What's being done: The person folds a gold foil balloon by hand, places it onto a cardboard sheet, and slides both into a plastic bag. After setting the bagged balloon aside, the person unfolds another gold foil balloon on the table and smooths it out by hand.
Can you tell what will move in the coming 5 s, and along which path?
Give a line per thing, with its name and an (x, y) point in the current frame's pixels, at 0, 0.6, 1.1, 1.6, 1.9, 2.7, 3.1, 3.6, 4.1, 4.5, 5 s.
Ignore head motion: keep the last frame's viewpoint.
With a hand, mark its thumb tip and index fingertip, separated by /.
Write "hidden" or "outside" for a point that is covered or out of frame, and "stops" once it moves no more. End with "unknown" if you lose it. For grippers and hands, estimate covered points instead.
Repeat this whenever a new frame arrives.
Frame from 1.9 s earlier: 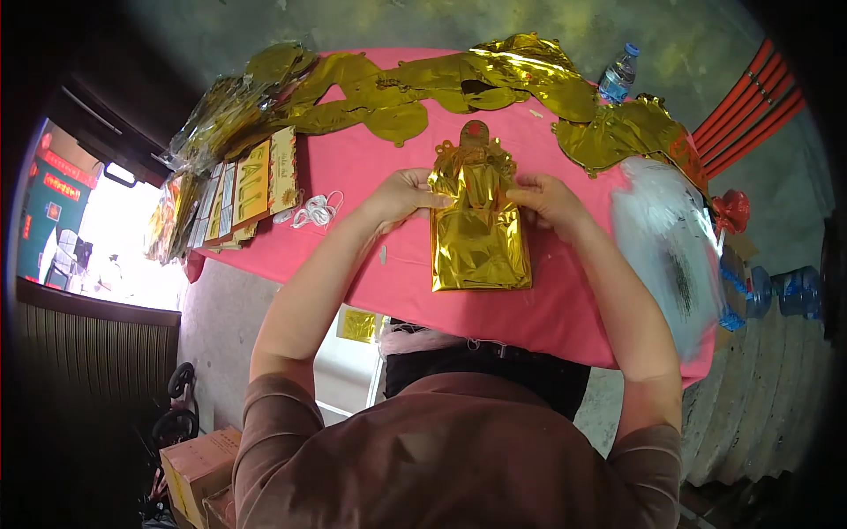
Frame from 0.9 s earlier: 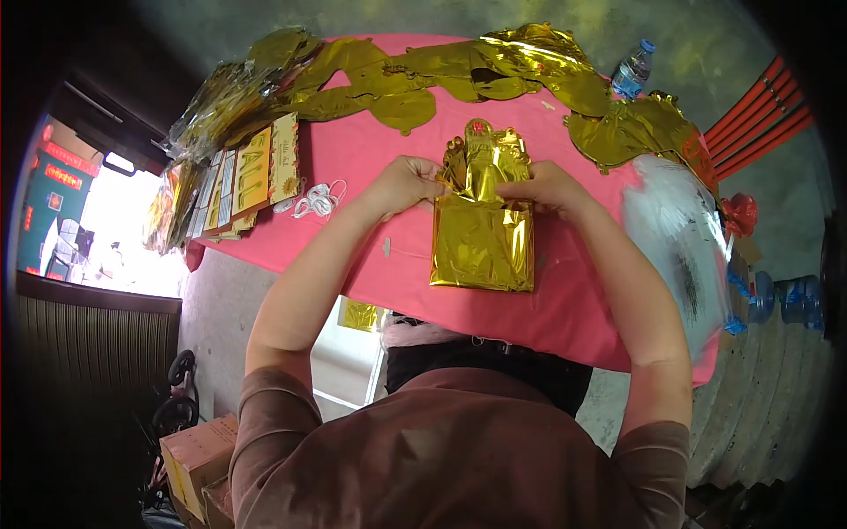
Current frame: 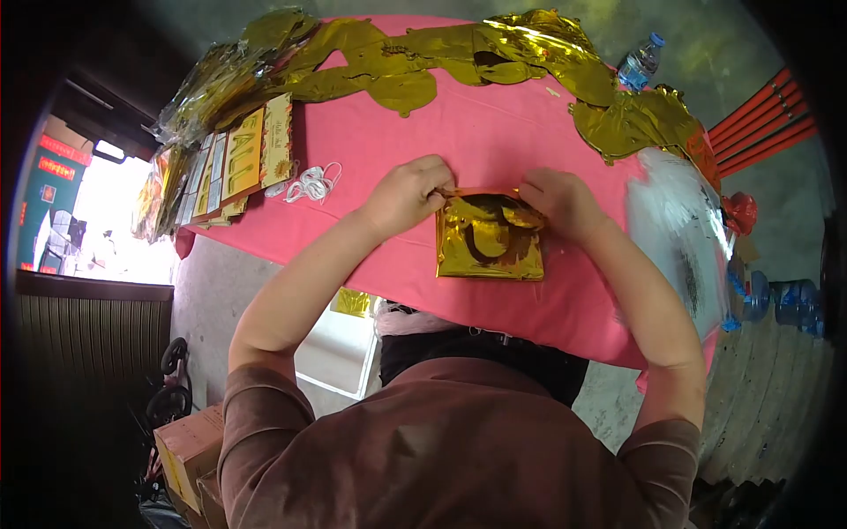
gold foil balloon: (490, 237) (496, 242) (498, 242) (480, 244) (479, 244) (478, 243) (478, 244) (476, 244) (479, 249) (476, 299) (490, 285)
left hand: (444, 196)/(443, 188) (458, 263)/(477, 236) (462, 273)/(471, 241) (461, 274)/(473, 244) (421, 215)/(429, 203) (434, 211)/(446, 202) (429, 223)/(434, 216) (426, 218)/(449, 196) (427, 239)/(445, 222) (436, 316)/(444, 280) (416, 298)/(433, 278)
right hand: (528, 203)/(532, 196) (530, 219)/(534, 218) (537, 194)/(528, 174) unknown

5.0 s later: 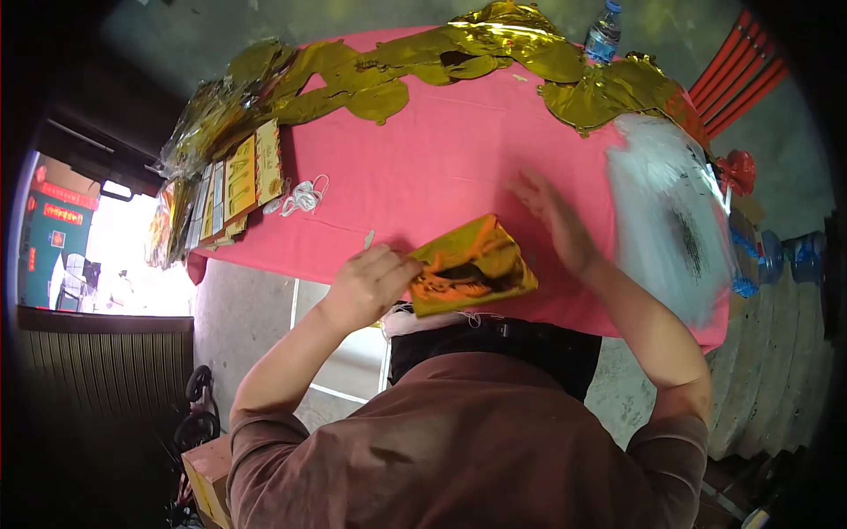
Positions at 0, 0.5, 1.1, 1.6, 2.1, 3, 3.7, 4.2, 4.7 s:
gold foil balloon: (474, 267) (458, 161) (483, 160) (483, 158) (482, 159) (489, 163) (489, 173) (476, 163) (476, 158)
grey-backed cardboard sheet: hidden hidden hidden hidden hidden hidden hidden (233, 182) (159, 196)
stack of yellow printed cards: (238, 183) (238, 183) (238, 183) (234, 184) (231, 184) (234, 190) (231, 187) (225, 187) (217, 195)
left hand: (404, 288)/(417, 266) (439, 202)/(445, 209) (385, 198)/(399, 185) (266, 204)/(258, 205) (258, 192)/(246, 192) (268, 150)/(257, 129) (269, 149)/(262, 129) (261, 147)/(241, 129) (178, 141)/(176, 141)
right hand: (536, 199)/(518, 174) (498, 188)/(483, 188) (496, 186)/(497, 182) (500, 186)/(501, 180) (497, 185)/(498, 179) (506, 192)/(506, 187) (510, 210)/(504, 193) (492, 195)/(491, 191) (491, 190)/(494, 188)

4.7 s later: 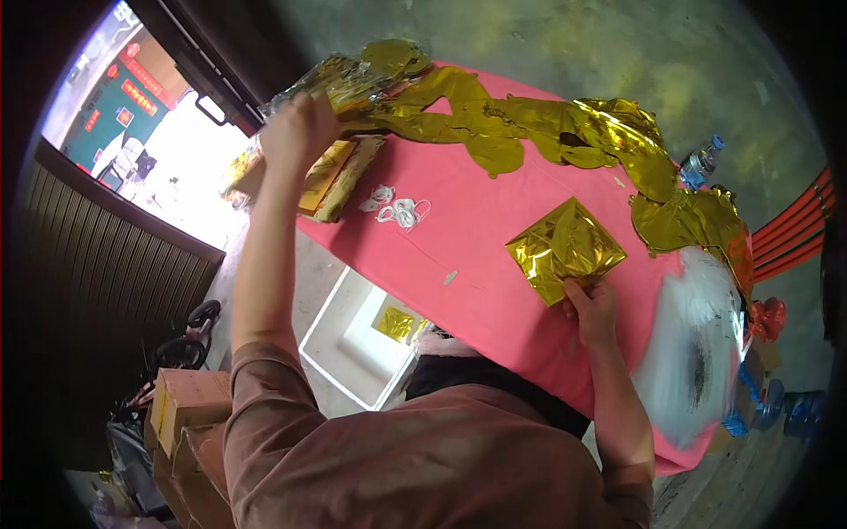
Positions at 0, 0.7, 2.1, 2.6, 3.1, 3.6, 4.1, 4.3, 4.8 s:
gold foil balloon: (565, 249) (736, 210) (657, 228) (618, 250) (707, 249) (624, 266) (603, 268) (612, 267) (636, 242)
grey-backed cardboard sheet: (271, 148) (513, 269) (537, 245) (543, 254) (541, 135) (538, 276) stops
small white ribbon coil: (384, 194) (384, 194) (384, 194) (384, 194) (384, 194) (384, 194) (390, 203) (387, 182) (557, 284)
left hand: (311, 108)/(308, 105) (502, 205)/(497, 201) (515, 206)/(512, 189) (526, 231)/(526, 228) (469, 133)/(467, 116) (502, 246)/(495, 232) (386, 194)/(387, 189) (385, 181)/(383, 178) (559, 277)/(547, 276)
right hand: (566, 280)/(569, 278) (739, 256)/(737, 246) (661, 262)/(660, 252) (621, 284)/(622, 277) (704, 289)/(705, 277) (624, 302)/(626, 287) (605, 301)/(607, 298) (610, 303)/(611, 296) (642, 278)/(642, 270)

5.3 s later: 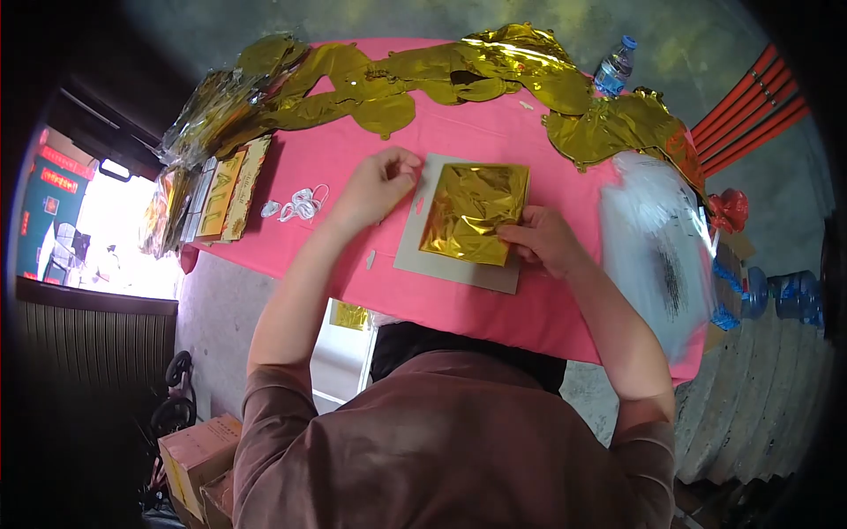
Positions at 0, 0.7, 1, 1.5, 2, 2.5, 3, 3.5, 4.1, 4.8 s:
left hand: (415, 176)/(418, 167) (489, 260)/(503, 212) (489, 261)/(505, 212) (479, 219)/(490, 188) (483, 180)/(484, 177) (464, 166)/(465, 164) (474, 189)/(475, 177) (446, 259)/(469, 192) (495, 263)/(501, 203) (493, 266)/(504, 207)
right hand: (501, 226)/(501, 228) (501, 238)/(510, 193) (514, 256)/(530, 194) (494, 271)/(512, 195) unknown

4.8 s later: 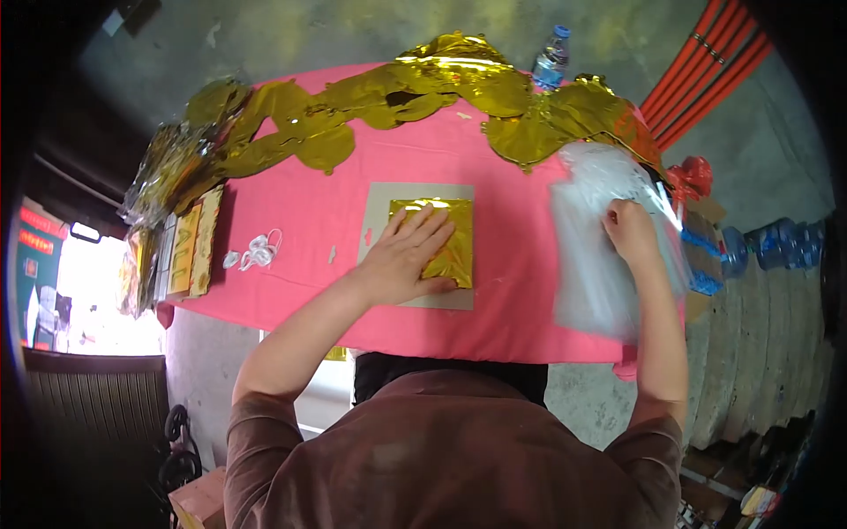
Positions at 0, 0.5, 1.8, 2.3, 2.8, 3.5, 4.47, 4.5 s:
clear plastic bag: hidden hidden hidden hidden (623, 250) (604, 241) (312, 244) (308, 238)
left hand: (448, 284)/(450, 224) (447, 282)/(451, 224) (448, 284)/(451, 225) (433, 276)/(449, 223) (598, 289)/(617, 287) (599, 301)/(601, 295) (280, 215)/(279, 214) (268, 224)/(266, 223)
right hand: (608, 219)/(613, 217) (621, 247)/(628, 242) (513, 212)/(514, 202) (420, 255)/(437, 199) (418, 260)/(434, 209) stops

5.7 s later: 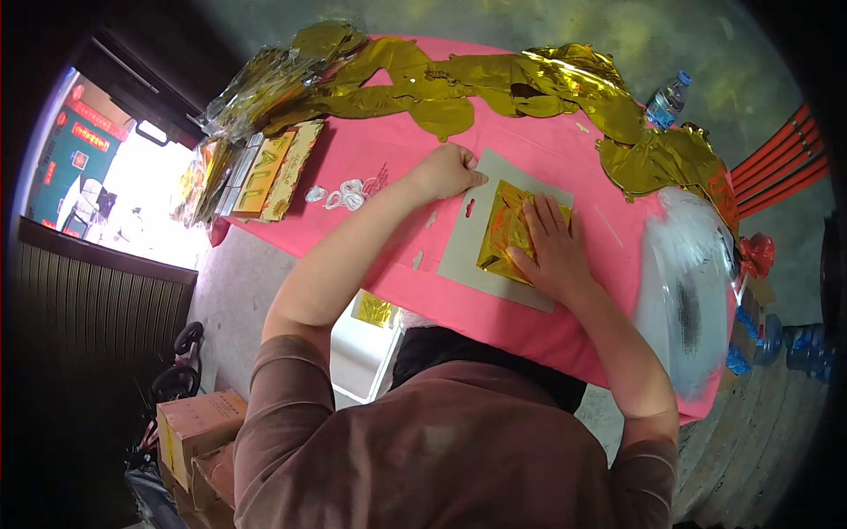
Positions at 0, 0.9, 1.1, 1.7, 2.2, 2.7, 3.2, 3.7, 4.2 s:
gold foil balloon: (520, 235) (520, 235) (520, 235) (520, 235) (520, 235) (502, 232) stops
grey-backed cardboard sheet: (507, 231) (507, 231) (507, 231) (507, 231) (507, 231) (507, 231) (507, 231) (489, 231) (497, 232)
clear plastic bag: (386, 204) (366, 196) (368, 198) (367, 197) (368, 197) (384, 198) (393, 200) (413, 195) (414, 199)
left hand: (482, 182)/(469, 184) (430, 191)/(420, 180) (432, 195)/(424, 186) (432, 192)/(421, 182) (431, 186)/(425, 184) (445, 200)/(439, 196) (454, 202)/(448, 200) (473, 211)/(467, 200) (474, 211)/(463, 200)

